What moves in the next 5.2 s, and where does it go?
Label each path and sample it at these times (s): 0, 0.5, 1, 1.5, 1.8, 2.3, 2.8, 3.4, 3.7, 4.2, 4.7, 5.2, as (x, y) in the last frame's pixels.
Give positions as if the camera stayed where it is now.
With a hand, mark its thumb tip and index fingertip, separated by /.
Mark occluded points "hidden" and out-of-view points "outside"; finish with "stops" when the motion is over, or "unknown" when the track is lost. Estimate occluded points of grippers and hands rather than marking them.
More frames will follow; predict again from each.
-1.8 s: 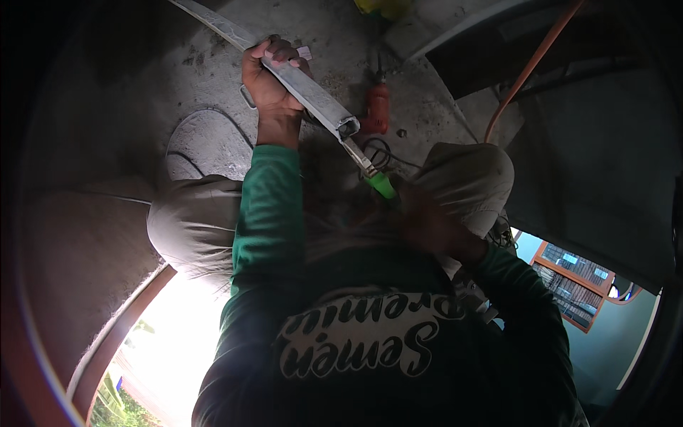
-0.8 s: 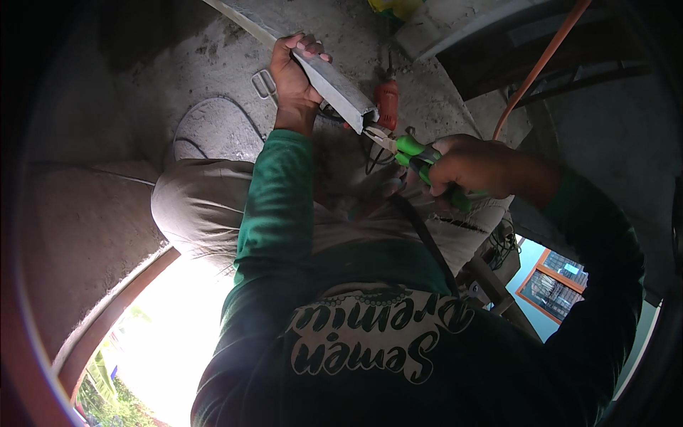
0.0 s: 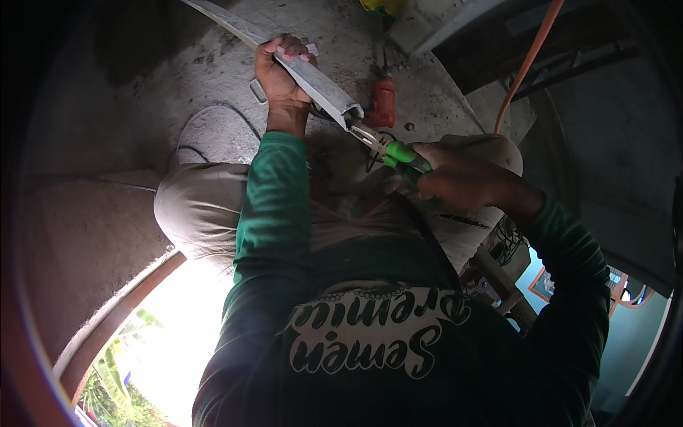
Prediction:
long hollow rectangular metal tube: (299, 70) (305, 72) (303, 66) (271, 57) (274, 49) (294, 50) (280, 26) (228, 7) (255, 23) (259, 26) (251, 11) (249, 8)
green-handled pliers: (397, 155) (393, 161) (389, 165) (400, 180) (494, 157) hidden hidden hidden hidden hidden hidden hidden
left hand: (275, 40)/(275, 48) (278, 43)/(280, 51) (271, 33)/(272, 42) (246, 25)/(249, 35) (258, 16)/(265, 22) (291, 26)/(289, 32) (295, 0)/outside outside outside (271, 6)/(265, 6) (274, 7)/(267, 9) (278, 8)/(270, 10)
right hand: (424, 190)/(416, 169) (406, 196)/(405, 190) (391, 184)/(390, 168) (419, 225)/(393, 178) (501, 198)/(482, 152) (473, 190)/(475, 181) (452, 145)/(454, 137) (467, 149)/(468, 141) (481, 147)/(481, 137) (480, 148)/(480, 139) (482, 145)/(481, 136) (500, 136)/(496, 124)

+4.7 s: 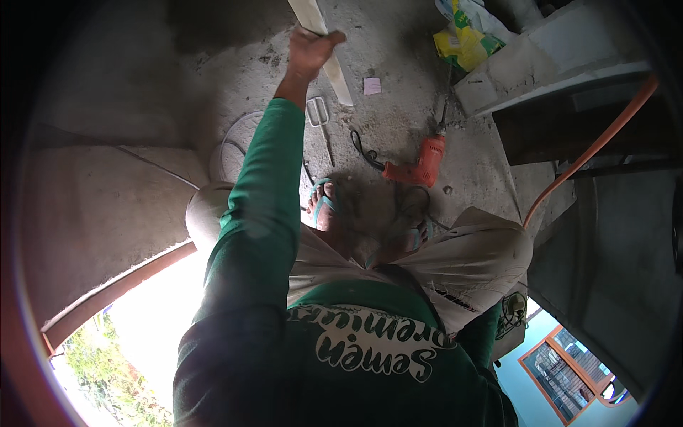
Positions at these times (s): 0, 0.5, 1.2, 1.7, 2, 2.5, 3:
long hollow rectangular metal tube: (320, 34) (318, 32) (328, 36) (393, 16) (390, 40) (381, 47) (405, 41)
left hand: (343, 37)/(337, 36) (347, 40)/(339, 39) (354, 58)/(349, 52) (423, 50)/(404, 14) (372, 60)/(351, 13) (273, 69)/(260, 36) (274, 66)/(257, 23)
right hand: (508, 230)/(511, 220) (527, 228)/(528, 214) (530, 163)/(540, 141) unknown

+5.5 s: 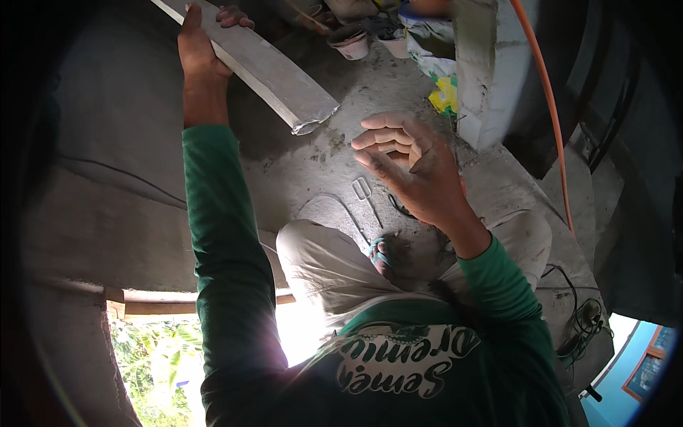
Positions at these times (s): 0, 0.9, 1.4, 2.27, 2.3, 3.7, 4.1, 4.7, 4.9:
long hollow rectangular metal tube: (251, 59) (315, 87) (324, 118) (303, 119) (305, 119) (294, 119) (290, 122) (301, 109) (301, 108)
orange-red electric drill with long bit: (456, 194) (456, 194) (456, 194) (456, 195) (457, 194) (499, 170) (503, 200) (538, 252) (537, 271)
left hand: (195, 7)/(218, 11) (297, 48)/(313, 58) (311, 94)/(316, 103) (284, 98)/(304, 100) (286, 98)/(304, 100) (281, 113)/(302, 105) (280, 119)/(305, 102) (285, 102)/(294, 98) (283, 97)/(293, 95)
right hand: (364, 158)/(369, 125) (360, 171)/(365, 129) (352, 161)/(356, 140) (446, 205)/(454, 208) (448, 204)/(455, 208) (513, 220)/(496, 197) (506, 255)/(508, 219) (536, 306)/(531, 272) (529, 327)/(532, 295)

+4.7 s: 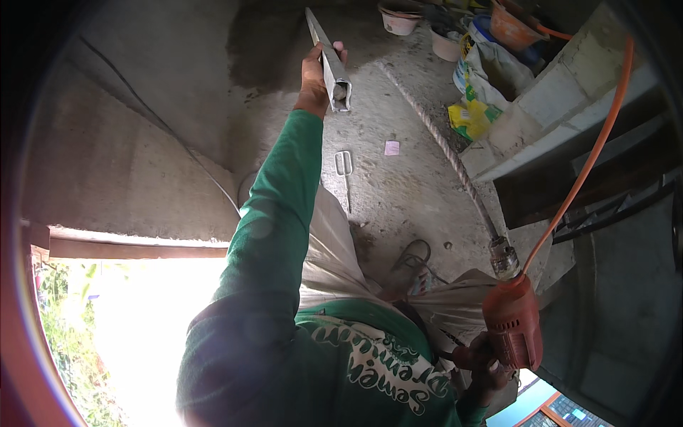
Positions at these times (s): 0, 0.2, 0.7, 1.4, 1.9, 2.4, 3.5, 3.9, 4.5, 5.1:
long hollow rectangular metal tube: (330, 60) (332, 59) (339, 70) (340, 89) (345, 89) (350, 87) (348, 98) (356, 101) (361, 95) (359, 88)
orange-red electric drill with long bit: (512, 318) (500, 330) (498, 325) (503, 330) (506, 338) (498, 335) (528, 310) (508, 312) (505, 337) (491, 344)
left hand: (318, 44)/(329, 44) (320, 38)/(332, 41) (339, 45)/(336, 52) (346, 72)/(345, 79) (350, 72)/(350, 78) (351, 68)/(351, 73) (353, 79)/(350, 87) (366, 83)/(365, 91) (370, 78)/(369, 85) (366, 73)/(365, 80)
right hand: (497, 364)/(496, 329) (481, 375)/(486, 345) (478, 374)/(486, 339) (487, 376)/(497, 356) (475, 389)/(492, 361) (471, 386)/(487, 364) (526, 368)/(544, 342) (502, 374)/(519, 340) (500, 377)/(529, 344) (454, 388)/(502, 356)

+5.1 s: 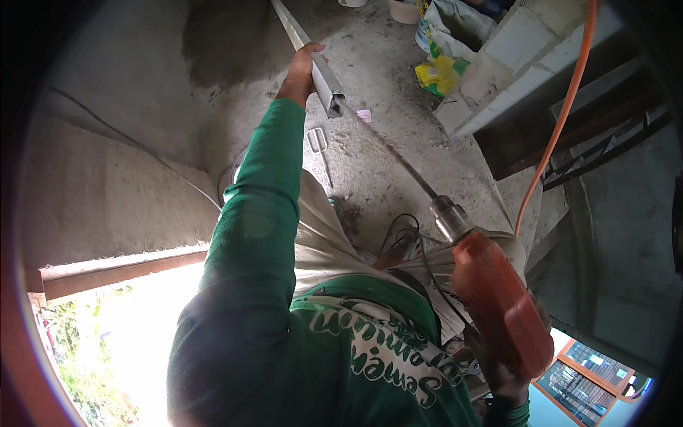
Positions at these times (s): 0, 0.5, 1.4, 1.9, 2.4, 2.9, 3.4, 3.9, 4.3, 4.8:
long hollow rectangular metal tube: (318, 62) (312, 60) (316, 70) (300, 68) (303, 70) (299, 73) (295, 75) (299, 77) (308, 74) (306, 72)
orange-red electric drill with long bit: (498, 298) (434, 321) (460, 305) (479, 297) (486, 288) (483, 278) (447, 290) (417, 303) (438, 295) (427, 292)
left hand: (323, 46)/(323, 53) (317, 43)/(318, 52) (319, 53)/(318, 59) (303, 48)/(303, 55) (305, 52)/(305, 60) (301, 53)/(303, 61) (305, 62)/(304, 69) (312, 64)/(311, 71) (314, 57)/(314, 65) (307, 53)/(309, 61)
right hand: (467, 349)/(512, 308) (435, 366)/(473, 319) (457, 350)/(467, 316) (466, 352)/(468, 331) (469, 339)/(485, 305) (478, 341)/(488, 307) (449, 331)/(473, 281) (428, 344)/(453, 286) (426, 341)/(467, 286) (419, 344)/(464, 286)

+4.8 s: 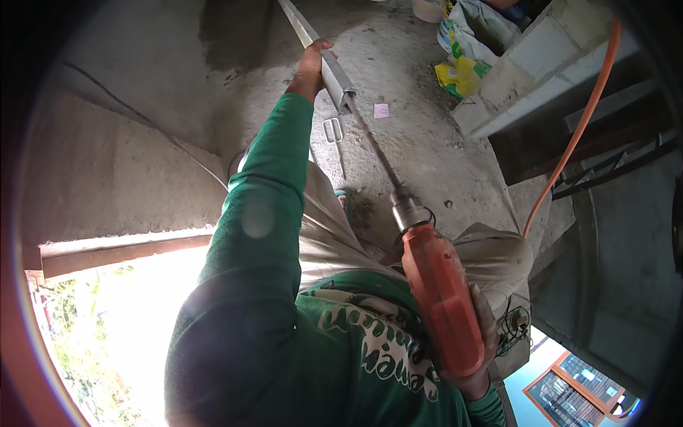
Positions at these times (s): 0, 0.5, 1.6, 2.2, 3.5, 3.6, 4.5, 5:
orange-red electric drill with long bit: (441, 290) (442, 285) (440, 270) (430, 273) (433, 282) (434, 285) (417, 278) (417, 278)
right hand: (428, 342)/(477, 287) (430, 330)/(458, 283) (437, 322)/(439, 292) (426, 306)/(466, 252) (425, 327)/(470, 269) (425, 329)/(470, 272) (410, 320)/(447, 264) (409, 323)/(443, 267)

